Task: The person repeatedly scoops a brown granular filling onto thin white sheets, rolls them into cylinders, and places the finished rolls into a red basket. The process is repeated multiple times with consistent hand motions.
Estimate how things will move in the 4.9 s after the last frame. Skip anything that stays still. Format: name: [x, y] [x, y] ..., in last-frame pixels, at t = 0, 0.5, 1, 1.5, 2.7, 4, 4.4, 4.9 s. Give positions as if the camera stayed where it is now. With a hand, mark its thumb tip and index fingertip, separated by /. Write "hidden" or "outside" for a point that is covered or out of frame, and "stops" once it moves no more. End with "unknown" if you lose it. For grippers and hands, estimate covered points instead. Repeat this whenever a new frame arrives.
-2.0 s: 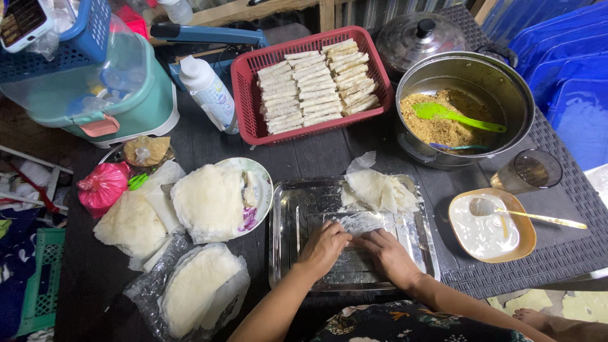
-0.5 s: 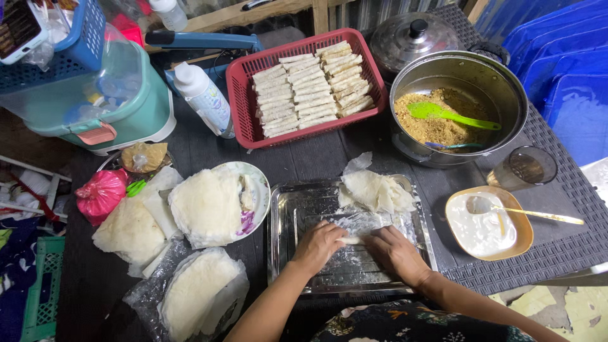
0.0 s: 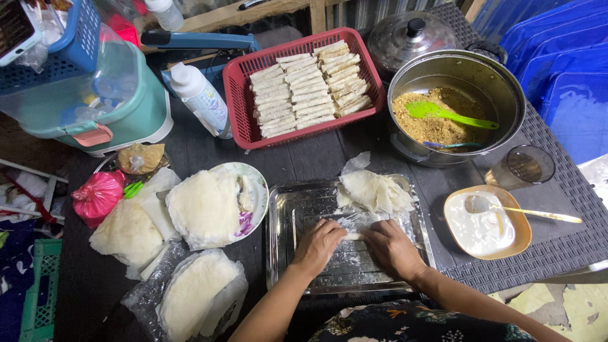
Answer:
white filled spring roll: [353, 237] [352, 232] [351, 239] [344, 248] [336, 208] [292, 49] [284, 58] [284, 58]
left hand: [341, 238]/[345, 234] [344, 237]/[344, 230] [343, 238]/[345, 233] [339, 240]/[346, 239] [341, 212]/[339, 207] [289, 54]/[280, 55] [257, 89]/[279, 101] [151, 209]/[187, 217]
right hand: [370, 245]/[362, 228] [363, 243]/[358, 228] [358, 253]/[348, 233] [360, 256]/[343, 241] [352, 214]/[344, 203] [311, 63]/[299, 54] [296, 107]/[289, 95] [223, 216]/[204, 209]

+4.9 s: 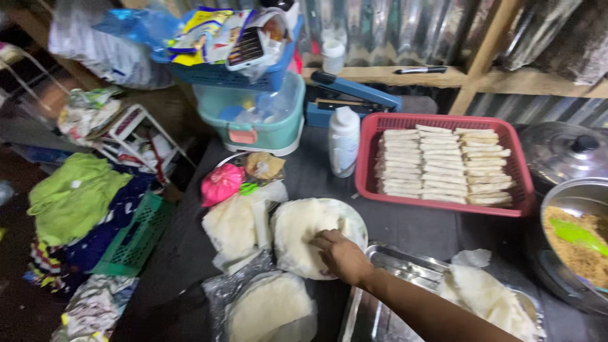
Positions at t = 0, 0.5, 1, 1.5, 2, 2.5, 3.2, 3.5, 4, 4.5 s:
thin white spring roll wrapper: [306, 235] [295, 241] [292, 245] [337, 228] [432, 330] [425, 332] [425, 332] [425, 332] [424, 331] [438, 337]
small blue and teal spoon: hidden hidden hidden hidden hidden hidden [560, 242] [567, 259] [563, 249] [549, 269]
left hand: [316, 241]/[344, 260] [263, 257]/[271, 257] [276, 242]/[274, 257] [319, 236]/[325, 234] [407, 326]/[400, 323] [397, 327]/[389, 321] [396, 325]/[387, 320] [396, 324]/[388, 321] [398, 330]/[387, 314] outside/[415, 340]
right hand: [325, 257]/[310, 243] [298, 264]/[294, 256] [293, 244]/[293, 238] [368, 238]/[348, 241] outside/[482, 335] [574, 264]/[565, 256] [583, 249]/[573, 241] [580, 261]/[585, 253] [577, 254]/[572, 245] [583, 287]/[569, 275]

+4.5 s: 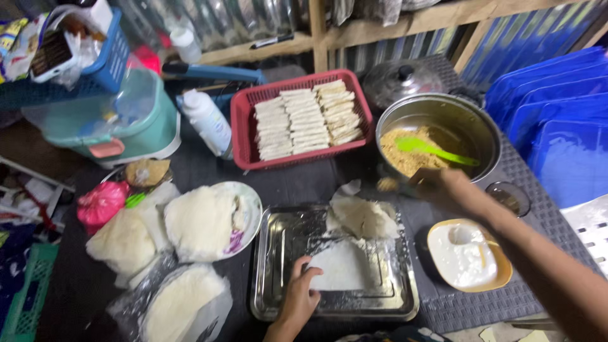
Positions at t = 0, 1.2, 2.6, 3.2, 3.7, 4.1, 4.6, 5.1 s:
small blue and teal spoon: [407, 185] [358, 275] [429, 153] [430, 170] [414, 187] [362, 270] [396, 235] [427, 183]
left hand: [315, 293]/[320, 276] [321, 289]/[317, 289] [319, 292]/[314, 287] [321, 291]/[315, 290] [324, 289]/[319, 286] [324, 291]/[319, 290] [323, 290]/[319, 289] [324, 284]/[320, 283]
right hand: [421, 191]/[413, 185] [383, 298]/[371, 273] [446, 154]/[440, 147] [439, 173]/[433, 166] [438, 198]/[428, 190] [380, 279]/[369, 267] [405, 247]/[397, 235] [409, 241]/[396, 226]

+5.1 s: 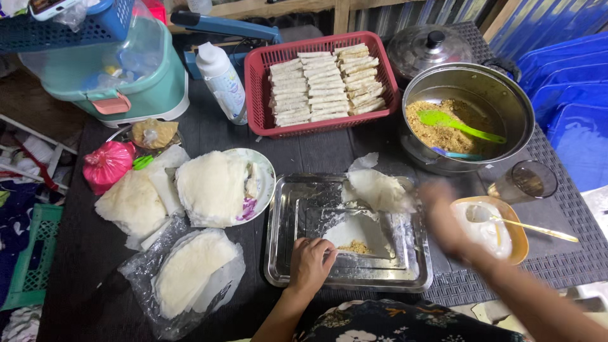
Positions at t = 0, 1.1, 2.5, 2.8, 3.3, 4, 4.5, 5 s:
thin white spring roll wrapper: [356, 235] [354, 226] [349, 232] [351, 228] [353, 226] [353, 231] [349, 231] [344, 236]
left hand: [336, 252]/[331, 251] [345, 248]/[346, 233] [325, 240]/[321, 238] [333, 237]/[339, 227] [348, 255]/[348, 238] [357, 264]/[360, 242] [355, 265]/[354, 244] [331, 250]/[315, 237]
right hand: [424, 213]/[412, 197] [361, 250]/[354, 231] [372, 249]/[366, 236] [367, 242]/[356, 229] [364, 255]/[356, 237] [378, 246]/[389, 246] [371, 253]/[369, 237] [368, 265]/[356, 243]

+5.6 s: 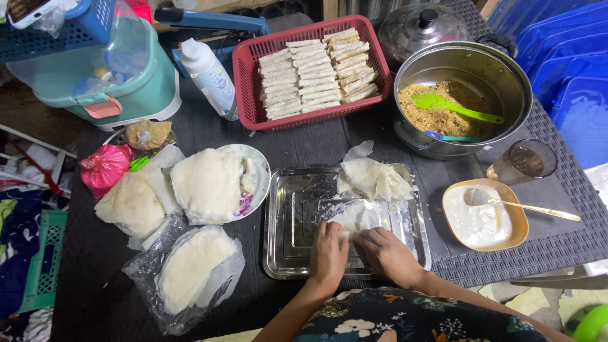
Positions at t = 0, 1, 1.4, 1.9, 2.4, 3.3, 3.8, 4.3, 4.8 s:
left hand: [344, 238]/[339, 233] [365, 267]/[353, 232] [366, 266]/[353, 233] [367, 266]/[353, 239] [364, 267]/[352, 238] [366, 267]/[353, 241] [364, 269]/[353, 242] [366, 267]/[353, 241] [359, 259]/[353, 244]
right hand: [368, 255]/[356, 237] [438, 222]/[448, 201] [388, 233]/[372, 205] [380, 246]/[372, 224] [376, 248]/[363, 216] [357, 233]/[343, 213] [358, 239]/[325, 216] [365, 245]/[334, 212] [362, 238]/[347, 214]

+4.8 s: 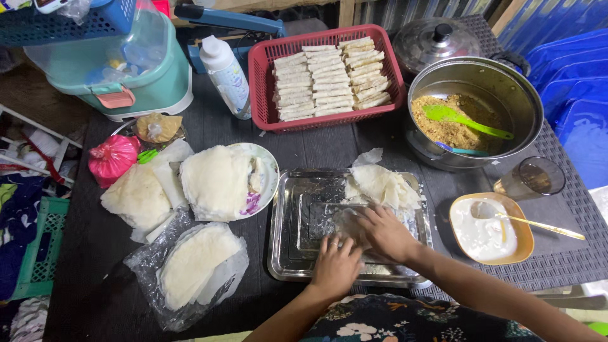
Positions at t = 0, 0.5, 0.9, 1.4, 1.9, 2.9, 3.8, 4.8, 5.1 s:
left hand: [362, 264]/[357, 248] [351, 248]/[353, 241] [349, 236]/[350, 233] [348, 235]/[349, 232] [347, 232]/[350, 229] [343, 239]/[346, 232] [342, 230]/[342, 228] stops
right hand: [367, 242]/[353, 218] [367, 251]/[362, 239] [370, 241]/[361, 229] [367, 237]/[361, 228] [370, 245]/[360, 232] [367, 243]/[357, 228] [365, 237]/[360, 223] [368, 235]/[357, 219] [371, 234]/[359, 218]

